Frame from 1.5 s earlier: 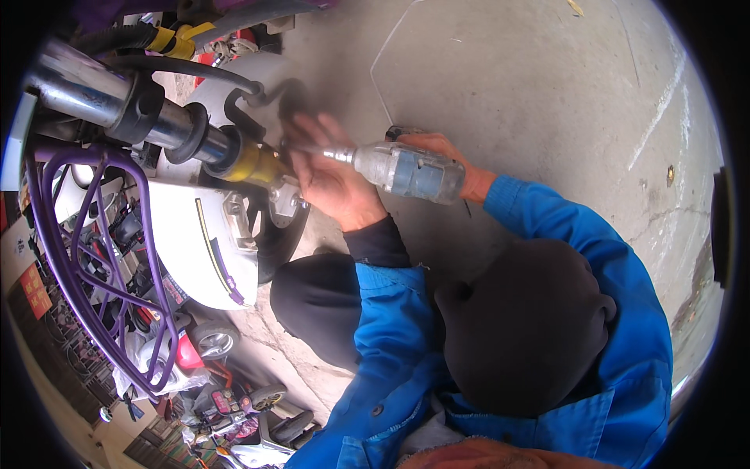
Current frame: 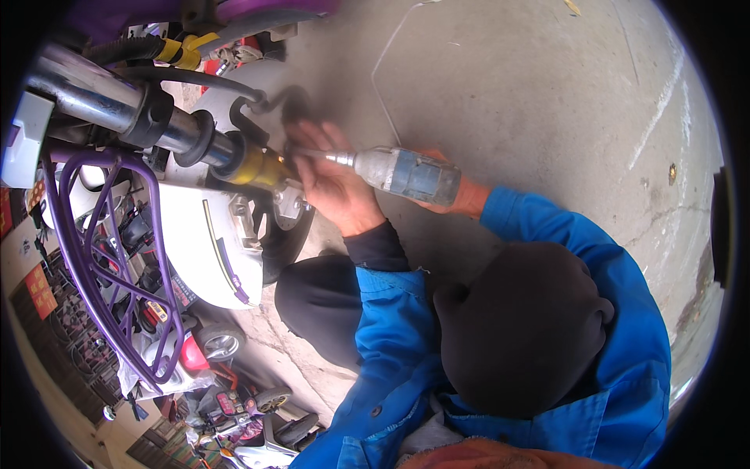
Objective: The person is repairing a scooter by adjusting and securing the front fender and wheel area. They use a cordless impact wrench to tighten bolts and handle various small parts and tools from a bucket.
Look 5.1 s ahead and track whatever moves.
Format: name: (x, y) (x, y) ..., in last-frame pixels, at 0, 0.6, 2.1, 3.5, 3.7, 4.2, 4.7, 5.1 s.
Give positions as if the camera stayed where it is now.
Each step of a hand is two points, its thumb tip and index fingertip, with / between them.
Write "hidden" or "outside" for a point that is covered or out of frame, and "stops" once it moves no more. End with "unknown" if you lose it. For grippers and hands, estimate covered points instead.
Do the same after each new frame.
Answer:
left hand: (292, 160)/(287, 134) (291, 159)/(286, 135) (335, 229)/(313, 225) (346, 227)/(321, 206) (344, 229)/(320, 210) (335, 227)/(323, 206) (331, 210)/(326, 187) (330, 168)/(298, 153)
right hand: (399, 192)/(392, 168) (387, 198)/(377, 168) (392, 192)/(388, 183) (384, 193)/(371, 205) (382, 196)/(372, 207) (377, 199)/(389, 213) (379, 201)/(389, 211) (379, 196)/(382, 197)

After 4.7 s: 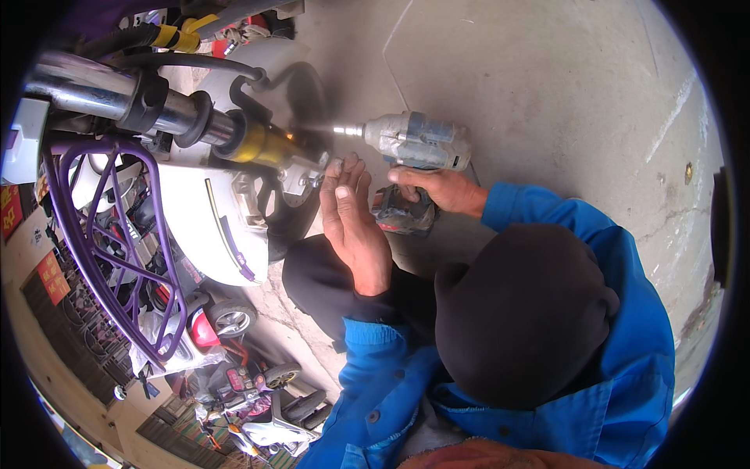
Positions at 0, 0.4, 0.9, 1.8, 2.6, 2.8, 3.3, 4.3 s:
cordless impact wrench: (416, 149) (415, 143) (417, 141) (424, 146) (426, 145) (427, 146) (449, 141) (483, 139)
small metal bolt: hidden hidden hidden hidden hidden hidden (316, 120) (348, 125)
left hand: (339, 186)/(335, 162) (340, 143)/(308, 128) (314, 132)/(295, 108) (302, 137)/(299, 113) (297, 133)/(303, 109) (296, 132)/(302, 109) (313, 125)/(321, 107) (331, 132)/(338, 118)
right hand: (390, 177)/(400, 189) (390, 172)/(393, 174) (393, 171)/(395, 176) (397, 175)/(410, 187) (399, 176)/(404, 179) (400, 179)/(404, 180) (427, 172)/(419, 171) (478, 172)/(463, 175)

